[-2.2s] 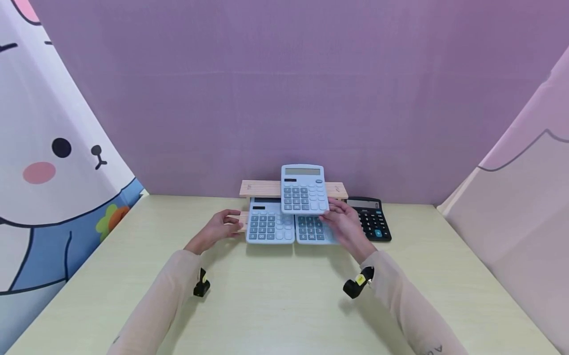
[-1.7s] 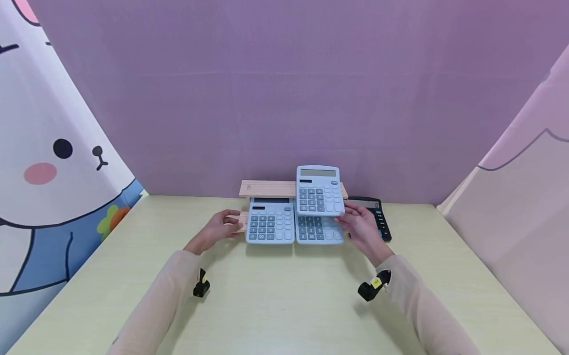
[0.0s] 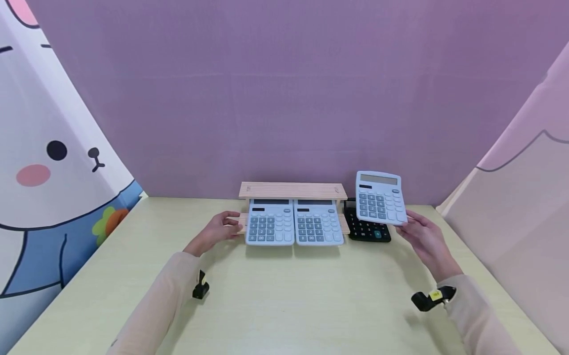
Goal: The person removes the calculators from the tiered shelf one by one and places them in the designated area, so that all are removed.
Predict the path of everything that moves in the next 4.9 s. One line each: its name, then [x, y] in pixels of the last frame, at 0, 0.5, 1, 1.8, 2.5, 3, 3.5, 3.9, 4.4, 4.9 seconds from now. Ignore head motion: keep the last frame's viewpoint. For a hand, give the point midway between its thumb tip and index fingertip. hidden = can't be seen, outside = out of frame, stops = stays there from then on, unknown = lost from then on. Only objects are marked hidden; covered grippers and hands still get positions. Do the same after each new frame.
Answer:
light blue calculator: [380, 197] [392, 204] [399, 213] [410, 219] stops
right hand: [401, 219] [414, 224] [422, 232] [433, 236] stops

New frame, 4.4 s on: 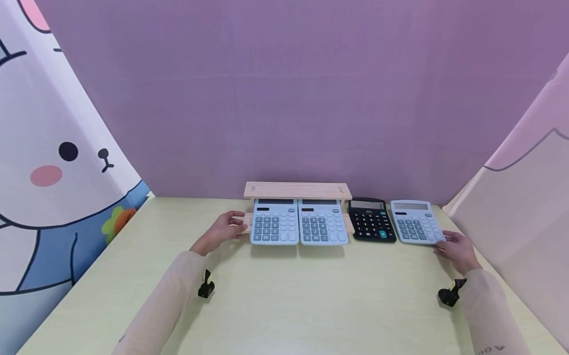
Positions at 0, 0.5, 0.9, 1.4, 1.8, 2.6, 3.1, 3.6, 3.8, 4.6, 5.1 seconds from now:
right hand: [438, 240] [439, 239] [438, 240] [440, 241] [440, 239] [420, 233] [402, 234] [385, 239] [379, 240] [353, 242] [344, 239]

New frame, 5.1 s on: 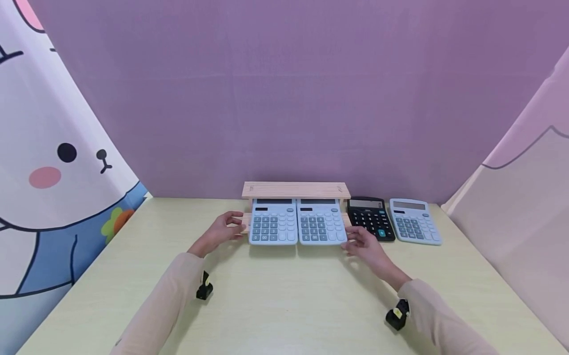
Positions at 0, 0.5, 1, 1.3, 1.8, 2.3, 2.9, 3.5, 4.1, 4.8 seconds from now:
light blue calculator: [321, 221] [321, 221] [321, 222] [321, 221] [321, 222] [322, 224] [323, 226] [324, 227] [324, 226] [335, 224]
right hand: [343, 239] [342, 236] [342, 236] [342, 236] [343, 237] [345, 239] [345, 242] [346, 244] [347, 244] [358, 242]

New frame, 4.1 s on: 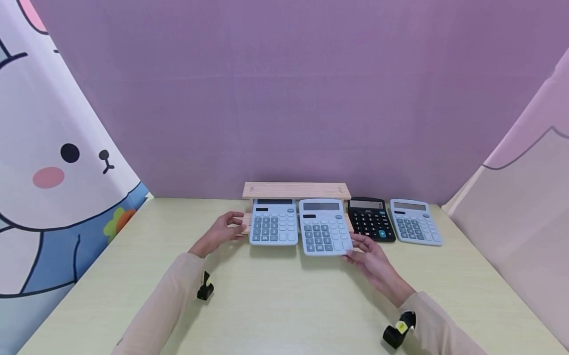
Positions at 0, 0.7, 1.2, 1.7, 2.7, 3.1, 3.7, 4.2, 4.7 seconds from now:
light blue calculator: [325, 227] [335, 225] [347, 228] [360, 231] [384, 242] [385, 248] [383, 252] stops
right hand: [347, 245] [359, 243] [371, 247] [383, 251] [409, 261] [410, 266] [408, 270] stops

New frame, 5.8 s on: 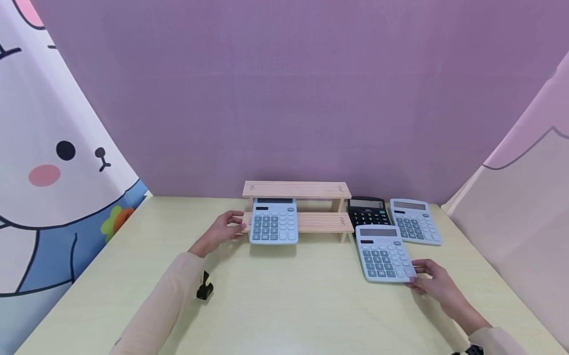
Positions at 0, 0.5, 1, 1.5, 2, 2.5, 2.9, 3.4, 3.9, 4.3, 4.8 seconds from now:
right hand: [412, 273] [412, 273] [411, 273] [413, 274] [415, 269] [402, 261] [384, 257] [361, 254] [339, 253] [326, 253] [312, 247]

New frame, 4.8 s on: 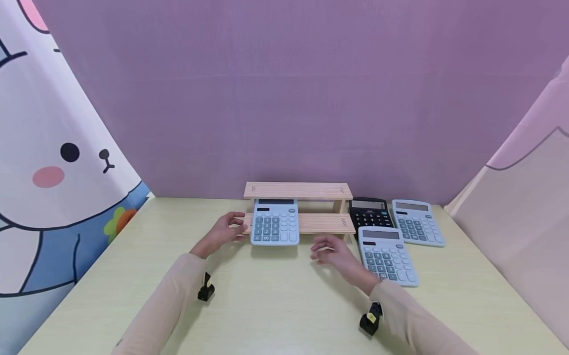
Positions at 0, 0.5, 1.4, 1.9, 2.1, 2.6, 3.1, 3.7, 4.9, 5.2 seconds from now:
right hand: [313, 248] [300, 240] [295, 236] [295, 236] [295, 236] [296, 238] [297, 240] [298, 243] [298, 246] [302, 247]

